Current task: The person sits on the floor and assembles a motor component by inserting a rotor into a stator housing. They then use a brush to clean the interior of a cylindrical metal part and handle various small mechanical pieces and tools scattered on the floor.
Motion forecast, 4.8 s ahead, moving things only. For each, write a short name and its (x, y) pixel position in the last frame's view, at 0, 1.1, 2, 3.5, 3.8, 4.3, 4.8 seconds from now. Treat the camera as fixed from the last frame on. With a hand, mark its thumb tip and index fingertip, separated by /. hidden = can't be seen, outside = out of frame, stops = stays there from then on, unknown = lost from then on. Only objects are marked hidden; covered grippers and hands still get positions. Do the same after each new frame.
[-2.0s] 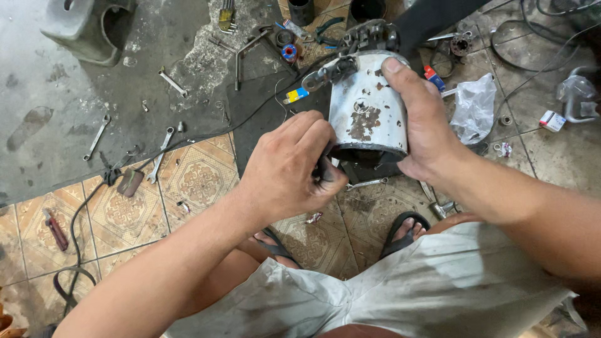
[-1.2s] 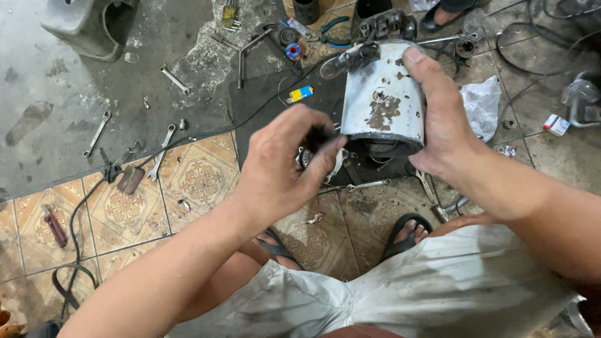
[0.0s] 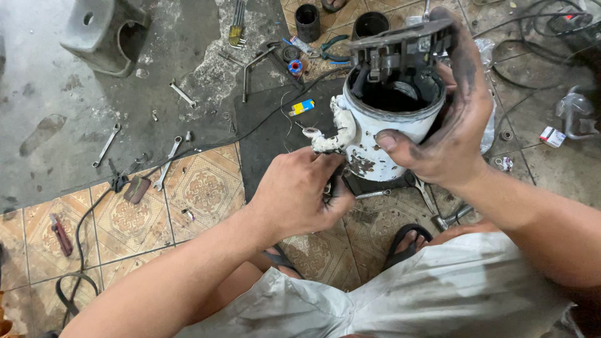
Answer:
white cylindrical stator housing with brush holder: (390, 117) (354, 119) (354, 177) (356, 180) (347, 178) (355, 179) (358, 183)
left hand: (342, 191)/(336, 168) (367, 124)/(368, 105) (316, 172)/(365, 162) (312, 179)/(374, 168) (304, 177)/(370, 166) (313, 178)/(379, 173) (317, 182)/(373, 170)
right hand: (382, 135)/(444, 22) (371, 92)/(389, 38) (394, 184)/(385, 160) (409, 208)/(406, 182) (423, 193)/(423, 175) (398, 195)/(395, 180) (397, 188)/(397, 169)

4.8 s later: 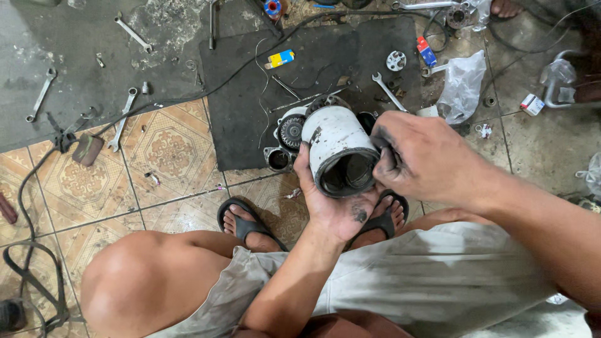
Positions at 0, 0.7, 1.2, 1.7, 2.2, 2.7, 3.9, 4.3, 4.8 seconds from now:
white cylindrical stator housing with brush holder: (340, 149) (330, 149) (330, 149) (327, 150) (327, 150) (317, 151) (339, 149) (347, 150) (355, 152)
left hand: (296, 148)/(356, 136) (288, 147)/(351, 138) (289, 151)/(347, 138) (284, 149)/(351, 135) (284, 151)/(348, 135) (276, 153)/(341, 140) (294, 156)/(348, 138) (314, 154)/(362, 140) (321, 155)/(364, 142)
right hand: (381, 157)/(383, 136) (376, 168)/(373, 149) (372, 170)/(373, 149) (381, 168)/(375, 153) (370, 172)/(374, 153) (405, 134)/(409, 128) (389, 166)/(385, 152) (396, 176)/(398, 158) (384, 199)/(373, 146)

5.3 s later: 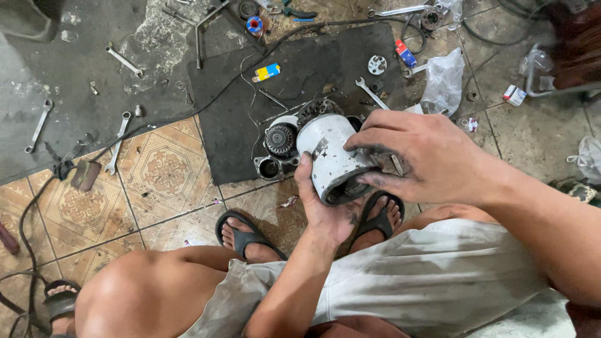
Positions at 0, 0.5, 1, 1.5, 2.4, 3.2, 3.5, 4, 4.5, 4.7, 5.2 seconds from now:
white cylindrical stator housing with brush holder: (336, 155) (338, 154) (338, 154) (340, 148) (345, 147) (342, 149) (339, 147) (356, 147) (369, 130) (357, 127) (292, 90)
left hand: (299, 159)/(345, 141) (299, 158)/(344, 142) (303, 159)/(352, 143) (333, 154)/(344, 138) (335, 149)/(345, 135) (346, 151)/(347, 141) (344, 150)/(347, 141) (379, 160)/(369, 143) (385, 162)/(338, 124) (378, 172)/(312, 128) (322, 261)/(312, 221)
right hand: (370, 184)/(352, 145) (376, 188)/(355, 144) (381, 189)/(364, 150) (401, 191)/(371, 172) (420, 140)/(417, 126) (386, 190)/(369, 172) (376, 177)/(362, 159) (397, 166)/(375, 101) (387, 174)/(369, 103) (375, 170)/(358, 87) (302, 128)/(289, 42)

